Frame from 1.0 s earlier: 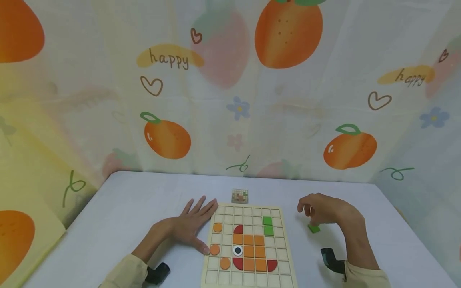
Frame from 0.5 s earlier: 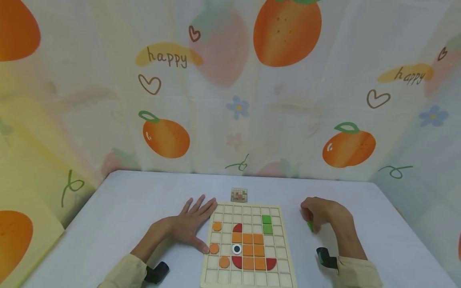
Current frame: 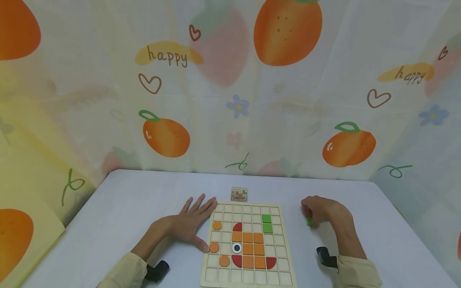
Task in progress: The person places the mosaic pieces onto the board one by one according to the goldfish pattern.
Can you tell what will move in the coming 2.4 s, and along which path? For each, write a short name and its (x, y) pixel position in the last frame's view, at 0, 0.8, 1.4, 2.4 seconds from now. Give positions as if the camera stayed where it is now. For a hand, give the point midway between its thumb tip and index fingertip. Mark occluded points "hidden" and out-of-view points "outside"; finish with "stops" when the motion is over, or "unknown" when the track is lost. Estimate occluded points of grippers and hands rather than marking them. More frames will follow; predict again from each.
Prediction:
green square mosaic tile: (309, 222) (297, 215) (281, 225) (276, 229)
right hand: (307, 220) (294, 218) (278, 226) (272, 229)

